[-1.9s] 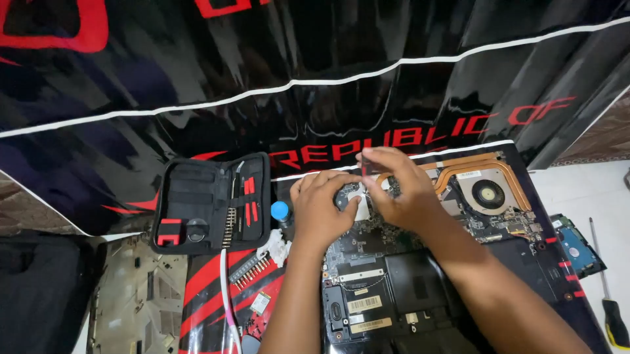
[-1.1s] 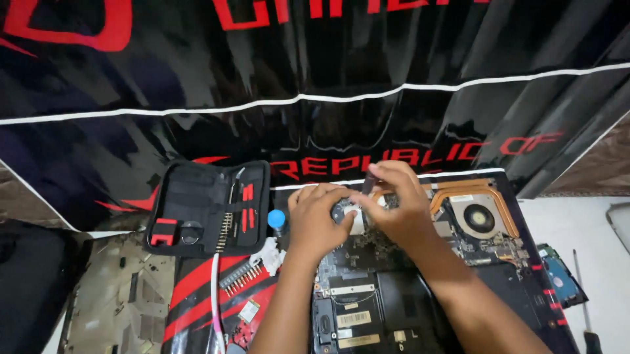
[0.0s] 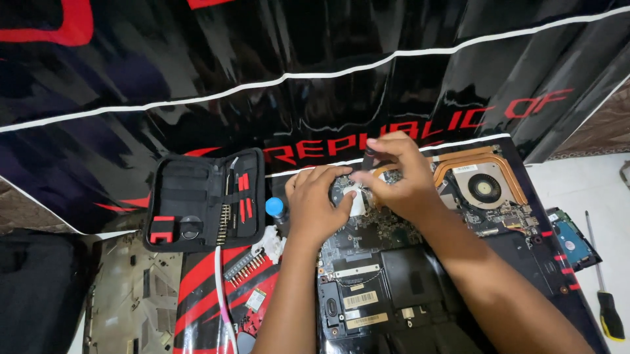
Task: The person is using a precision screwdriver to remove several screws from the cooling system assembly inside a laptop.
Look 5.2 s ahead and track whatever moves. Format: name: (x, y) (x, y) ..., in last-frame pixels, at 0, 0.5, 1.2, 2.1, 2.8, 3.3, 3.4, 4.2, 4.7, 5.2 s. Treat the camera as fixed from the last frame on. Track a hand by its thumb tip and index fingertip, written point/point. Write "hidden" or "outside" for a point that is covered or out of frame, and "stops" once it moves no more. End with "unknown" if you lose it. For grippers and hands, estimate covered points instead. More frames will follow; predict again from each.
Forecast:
right hand: (358, 171)/(373, 142) (368, 161)/(377, 136) (359, 164)/(370, 144) (364, 161)/(377, 144) (356, 169)/(370, 143) (357, 165)/(369, 141) (360, 161)/(368, 136) (358, 166)/(362, 143) (363, 158)/(371, 139) (364, 165)/(374, 142)

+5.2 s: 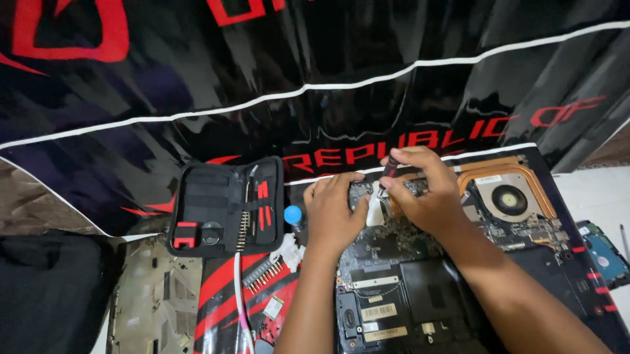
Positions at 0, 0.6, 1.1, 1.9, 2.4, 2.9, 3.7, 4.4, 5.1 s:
right hand: (383, 175)/(393, 152) (381, 175)/(395, 154) (384, 172)/(390, 153) (385, 176)/(398, 152) (386, 169)/(400, 153) (381, 174)/(391, 156) (372, 183)/(389, 157) (381, 176)/(386, 157) (380, 176)/(390, 160)

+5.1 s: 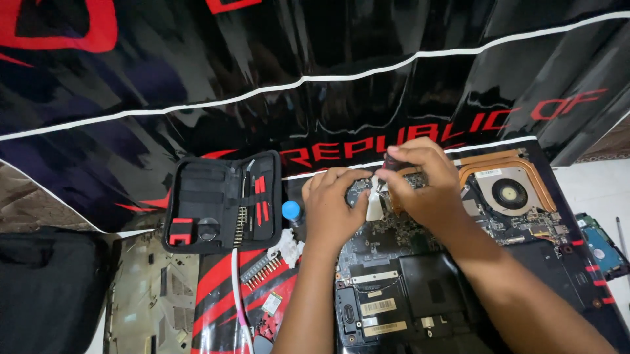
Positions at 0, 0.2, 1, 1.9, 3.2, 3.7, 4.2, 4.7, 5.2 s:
right hand: (379, 170)/(389, 153) (375, 169)/(384, 150) (376, 169)/(388, 150) (377, 170)/(387, 150) (383, 163)/(385, 141) (375, 171)/(391, 144) (382, 168)/(388, 145) (387, 164)/(400, 143) (389, 165)/(399, 140)

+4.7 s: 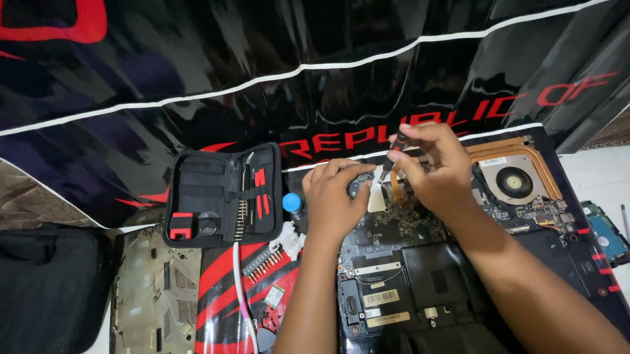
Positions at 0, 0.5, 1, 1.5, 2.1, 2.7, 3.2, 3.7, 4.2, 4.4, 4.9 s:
black and red precision screwdriver: (395, 151) (393, 151) (393, 151) (393, 155) (393, 152) (393, 148) (405, 149) (415, 175) (409, 182) stops
right hand: (390, 154)/(403, 132) (392, 155)/(402, 129) (390, 153)/(402, 129) (384, 157)/(402, 133) (390, 154)/(403, 130) (391, 154)/(398, 128) (399, 160)/(414, 112) (415, 183)/(439, 146) (404, 189)/(428, 155) (404, 193)/(429, 160) (401, 194)/(423, 163)

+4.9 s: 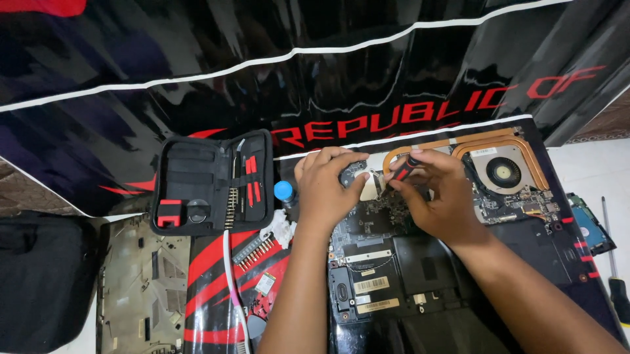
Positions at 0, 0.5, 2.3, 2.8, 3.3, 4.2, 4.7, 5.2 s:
left hand: (366, 177)/(366, 157) (365, 177)/(366, 157) (450, 311)/(453, 280) unknown
right hand: (394, 183)/(416, 152) (393, 187)/(411, 163) (387, 190)/(397, 165) (388, 187)/(399, 159) (394, 184)/(407, 154) (384, 186)/(397, 156) (382, 188)/(396, 158) (381, 194)/(396, 164)

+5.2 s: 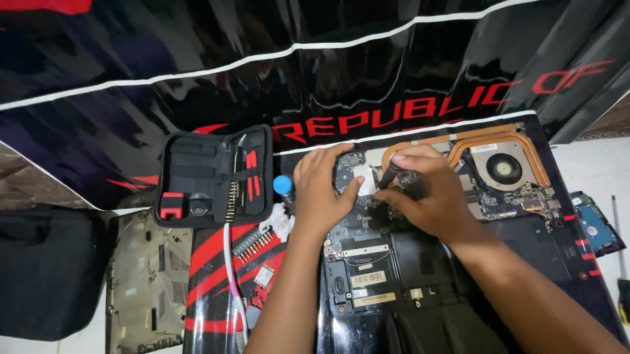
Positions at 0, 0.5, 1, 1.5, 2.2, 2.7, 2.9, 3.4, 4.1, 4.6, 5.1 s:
right hand: (378, 189)/(393, 159) (379, 184)/(399, 152) (376, 185)/(393, 151) (383, 183)/(400, 153) (375, 186)/(386, 156) (378, 190)/(393, 155) (383, 179)/(391, 151) (384, 178)/(395, 145) (387, 178)/(401, 146) (386, 178)/(398, 147) (384, 185)/(404, 152)

